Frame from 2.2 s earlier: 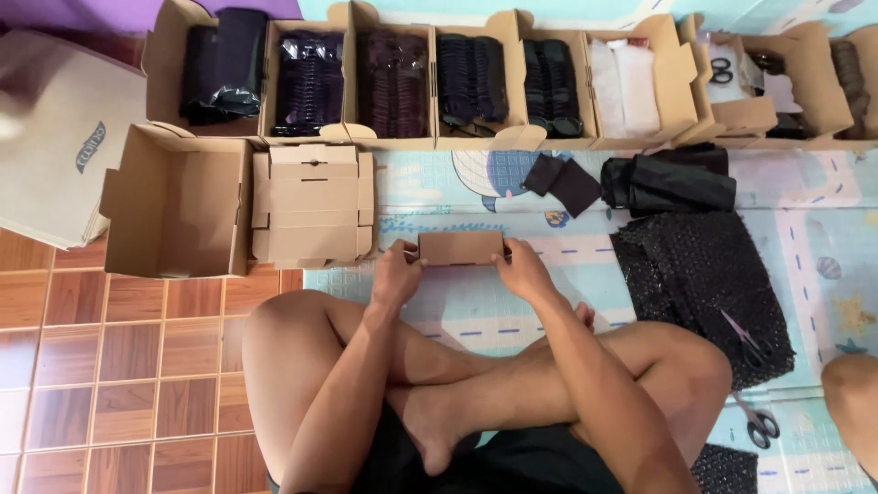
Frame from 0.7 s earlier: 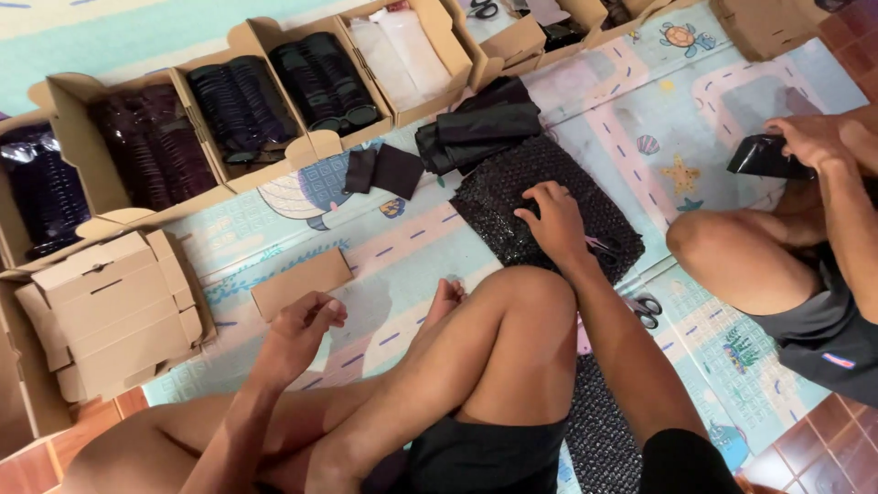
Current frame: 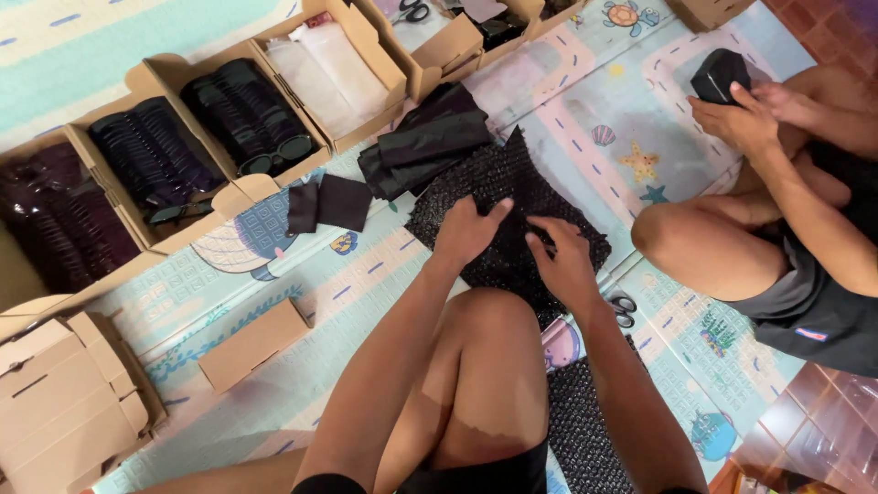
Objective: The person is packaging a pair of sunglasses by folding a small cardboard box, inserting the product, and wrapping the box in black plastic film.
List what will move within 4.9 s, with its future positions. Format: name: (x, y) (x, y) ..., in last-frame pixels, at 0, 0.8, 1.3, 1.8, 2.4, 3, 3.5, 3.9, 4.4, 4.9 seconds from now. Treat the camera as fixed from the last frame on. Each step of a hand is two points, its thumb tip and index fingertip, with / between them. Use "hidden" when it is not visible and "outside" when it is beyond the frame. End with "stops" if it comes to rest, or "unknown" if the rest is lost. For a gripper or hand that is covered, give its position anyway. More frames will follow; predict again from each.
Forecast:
small brown cardboard box: (254, 344) (254, 344) (254, 344) (254, 344) (263, 350) (298, 369) (298, 371) (244, 337) (247, 332) (253, 327)
black bubble wrap sheet: (505, 213) (483, 221) (289, 307) (181, 281) (152, 278) (189, 279) (176, 294) (179, 293) (171, 298) (171, 298)
scissors with purple blades: (565, 244) (566, 245) (538, 270) stops
left hand: (512, 200)/(484, 209) (428, 214)/(431, 211) (198, 282)/(213, 276) (92, 259)/(92, 243) (163, 296)/(164, 294) (210, 357)/(222, 347) (224, 354)/(195, 317) (181, 347)/(177, 321) (207, 355)/(199, 354) (193, 359)/(190, 353)
right hand: (531, 233)/(528, 218) (562, 246)/(568, 238) (310, 278)/(315, 237) (206, 239)/(217, 243) (294, 362)/(264, 332) (335, 376)/(292, 349) (328, 370)/(291, 346) (276, 351)/(239, 312) (263, 347)/(246, 297) (278, 321)/(296, 305)

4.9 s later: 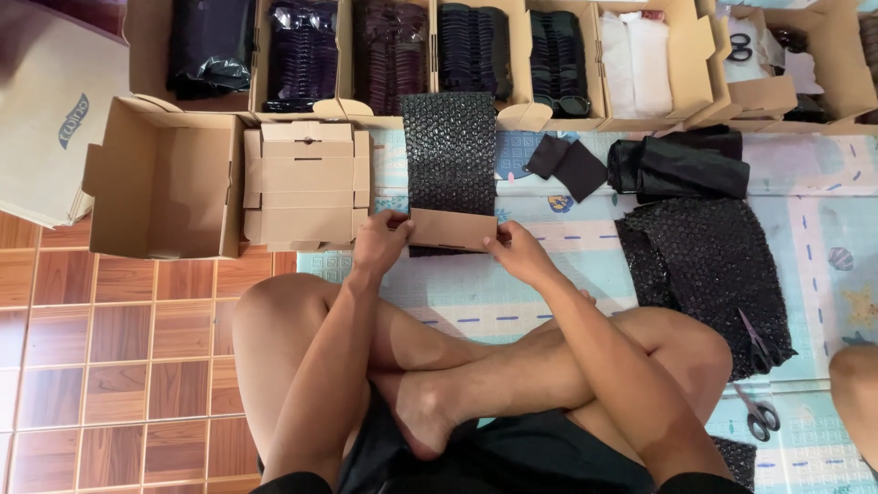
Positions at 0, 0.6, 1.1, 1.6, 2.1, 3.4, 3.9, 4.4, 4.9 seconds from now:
right hand: (485, 238)/(495, 234) (487, 227)/(497, 215) (483, 232)/(496, 221) (486, 229)/(494, 225) (491, 229)/(497, 226) (491, 227)/(495, 222) (493, 228)/(499, 203) (490, 229)/(499, 216) (489, 229)/(494, 221)

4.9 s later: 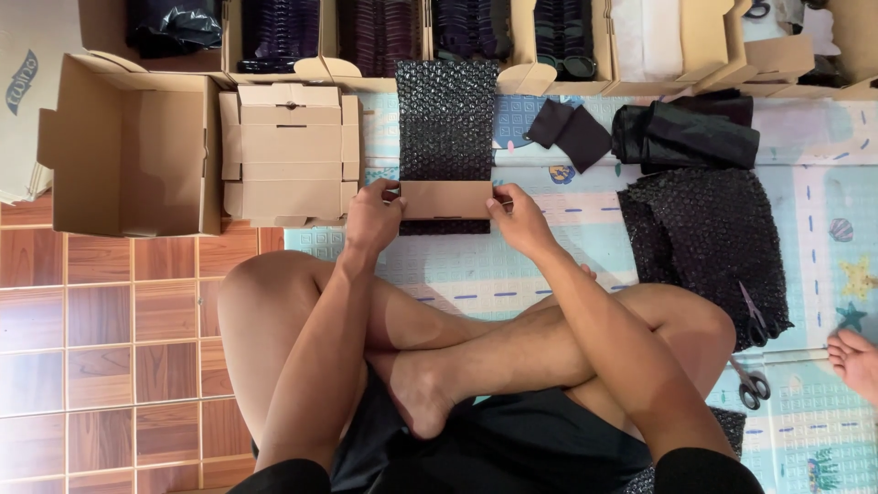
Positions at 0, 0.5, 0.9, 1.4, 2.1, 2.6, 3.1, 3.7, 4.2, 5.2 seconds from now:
left hand: (402, 202)/(397, 188) (416, 210)/(437, 206) (429, 229)/(436, 209) (428, 223)/(435, 208) (421, 216)/(429, 201) (427, 214)/(434, 203) (419, 188)/(428, 182) (416, 175)/(424, 182) (415, 188)/(421, 182) (411, 191)/(428, 192)
right hand: (488, 203)/(494, 194) (484, 207)/(474, 205) (463, 228)/(468, 209) (458, 224)/(469, 211) (463, 216)/(469, 205) (474, 208)/(471, 198) (482, 179)/(471, 183) (479, 187)/(473, 182) (482, 183)/(474, 180) (484, 184)/(466, 188)

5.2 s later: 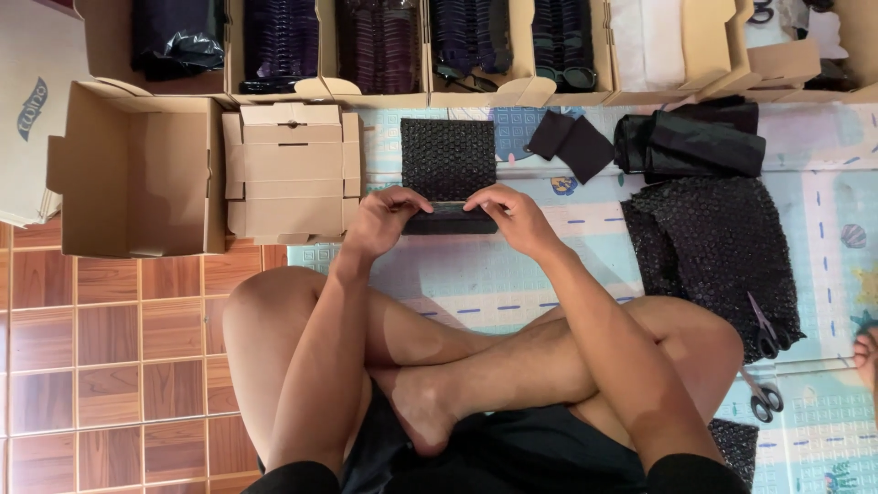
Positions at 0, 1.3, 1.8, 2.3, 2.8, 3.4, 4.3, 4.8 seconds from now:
small brown cardboard box: (450, 217) (451, 220) (451, 220) (452, 219) (452, 208) (455, 193) (455, 213) (461, 210)
black bubble wrap sheet: (449, 176) (451, 189) (450, 191) (451, 196) (451, 188) (455, 185) (455, 213) (461, 210)
left hand: (413, 209)/(429, 210) (437, 250)/(424, 200) (419, 252)/(413, 202) (414, 246)/(406, 205) (417, 210)/(407, 201) (422, 194)/(423, 172) (416, 208)/(421, 187) (387, 176)/(394, 157)
right hand: (486, 200)/(468, 205) (467, 243)/(468, 194) (484, 246)/(478, 198) (476, 243)/(479, 201) (478, 215)/(483, 194) (486, 197)/(480, 169) (486, 213)/(484, 187) (588, 156)/(586, 147)

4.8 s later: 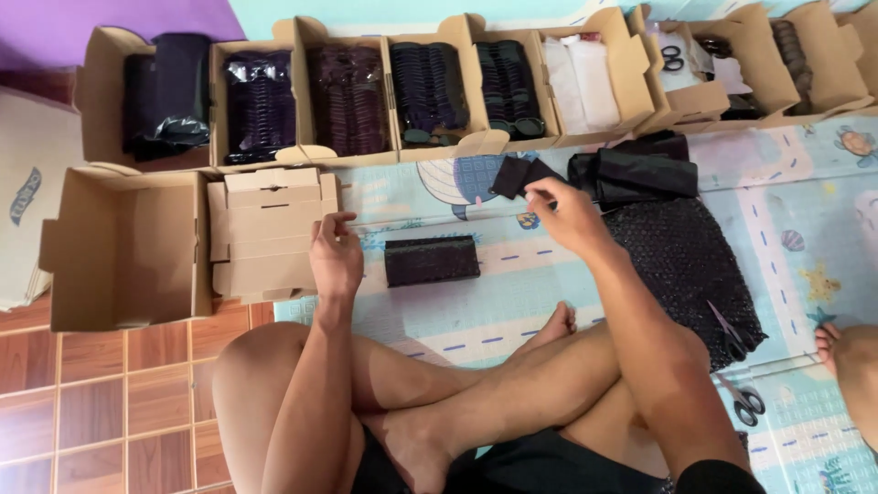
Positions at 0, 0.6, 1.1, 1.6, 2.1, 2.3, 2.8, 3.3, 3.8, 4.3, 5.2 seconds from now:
small brown cardboard box: (431, 261) (431, 261) (431, 261) (431, 261) (431, 261) (431, 261) (431, 261) hidden hidden hidden (413, 266)
black bubble wrap sheet: (431, 261) (431, 261) (431, 261) (431, 261) (431, 261) (431, 261) (431, 261) hidden hidden hidden (413, 266)
black plastic mailer bag: (645, 176) (645, 166) (619, 169) (636, 153) (635, 131) (592, 185) (488, 295) (420, 275) (410, 249) (399, 259) (293, 234)
left hand: (351, 238)/(356, 220) (363, 234)/(380, 227) (367, 232)/(385, 231) (367, 233)/(385, 233) (375, 232)/(394, 227) (387, 233)/(409, 228) (445, 292)/(459, 259) (408, 246)/(400, 249) (351, 200)/(349, 220) (384, 276)/(408, 239) (207, 238)/(171, 241)
right hand: (529, 200)/(526, 193) (611, 166)/(611, 148) (604, 166)/(607, 168) (655, 133)/(662, 134) (663, 131)/(649, 129) (636, 172)/(614, 163) (487, 238)/(480, 234) (441, 243)/(456, 234) (436, 243)/(448, 243) (438, 258)/(421, 254) (429, 289)/(421, 247)

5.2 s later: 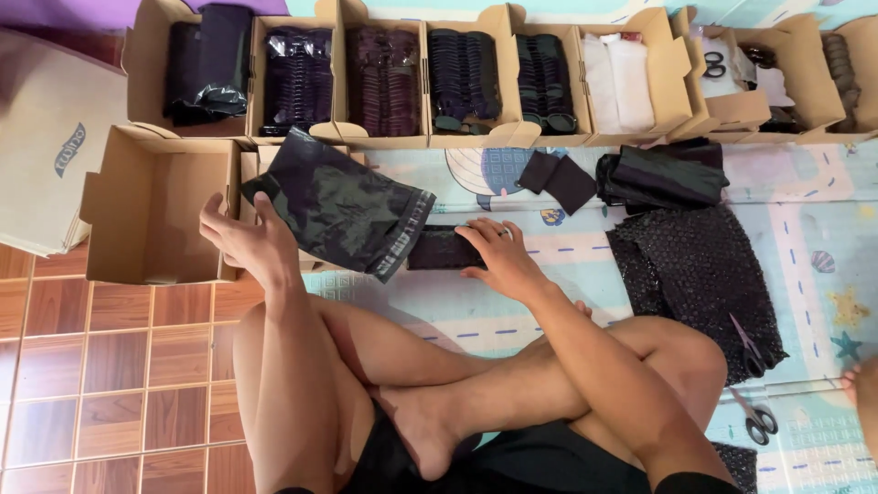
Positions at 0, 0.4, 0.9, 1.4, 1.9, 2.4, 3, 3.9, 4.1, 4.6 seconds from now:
small brown cardboard box: (447, 248) (442, 252) (455, 260) (456, 247) (463, 242) (444, 223) (436, 227) (462, 249) (463, 247) (476, 233)
black bubble wrap sheet: (447, 248) (442, 252) (455, 260) (456, 247) (463, 242) (444, 223) (436, 227) (462, 249) (463, 247) (476, 233)
left hand: (257, 198)/(224, 197) (421, 264)/(438, 285) (419, 259)/(437, 265) (438, 237)/(447, 233) (438, 230)/(450, 222) (443, 227)/(433, 207) (419, 207)/(396, 185) (469, 247)/(445, 191) (474, 243)/(435, 186) (396, 247)/(375, 229)
right hand: (462, 273)/(458, 230) (458, 278)/(453, 243) (455, 288)/(468, 258) (462, 269)/(469, 248) (500, 249)/(483, 249) (489, 225)/(477, 211) (460, 274)/(462, 220) (463, 273)/(466, 218) (463, 268)/(472, 210) (484, 265)/(481, 216)

